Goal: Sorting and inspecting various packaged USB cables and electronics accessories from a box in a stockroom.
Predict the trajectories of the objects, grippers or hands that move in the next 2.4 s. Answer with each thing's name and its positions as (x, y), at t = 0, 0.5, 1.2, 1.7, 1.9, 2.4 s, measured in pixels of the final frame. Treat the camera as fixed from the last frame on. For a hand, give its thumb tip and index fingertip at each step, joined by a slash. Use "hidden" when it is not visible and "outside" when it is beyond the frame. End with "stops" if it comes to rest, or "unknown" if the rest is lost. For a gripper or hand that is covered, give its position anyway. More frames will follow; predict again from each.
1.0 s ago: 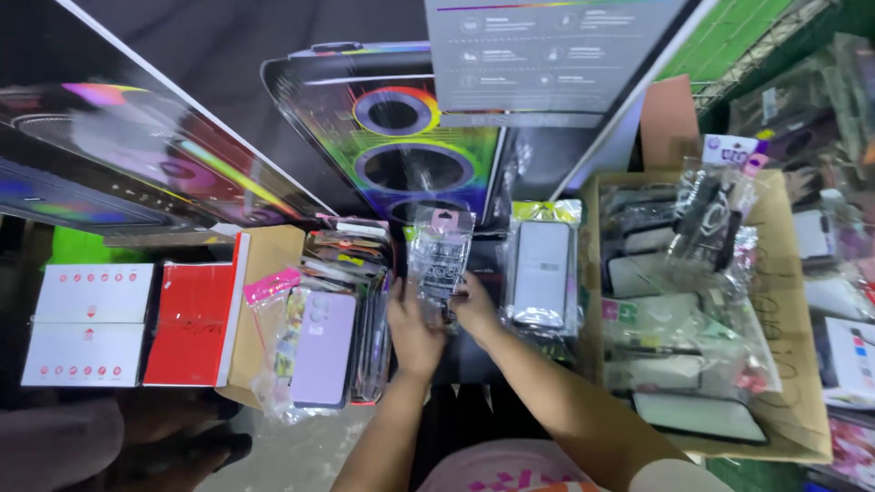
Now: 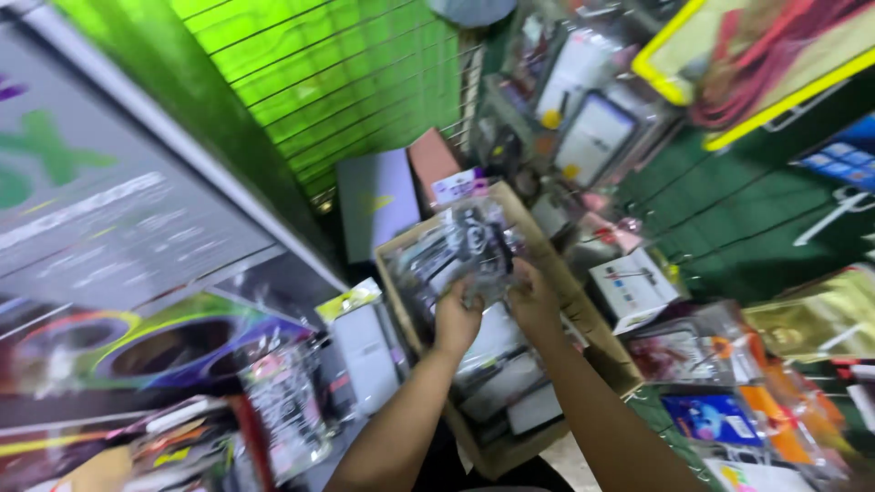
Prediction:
black bundled cable in clear plastic bag: (495, 257) (492, 250) (557, 304) (592, 354) (590, 359) (578, 367)
left hand: (477, 296)/(472, 273) (494, 280)/(479, 270) (498, 294)/(499, 293) (550, 329)/(548, 323) (553, 332)/(549, 327) (533, 319)/(530, 310)
right hand: (509, 289)/(512, 260) (496, 269)/(501, 252) (572, 299)/(565, 290) (584, 357)/(599, 340) (576, 376)/(584, 360) (577, 386)/(583, 381)

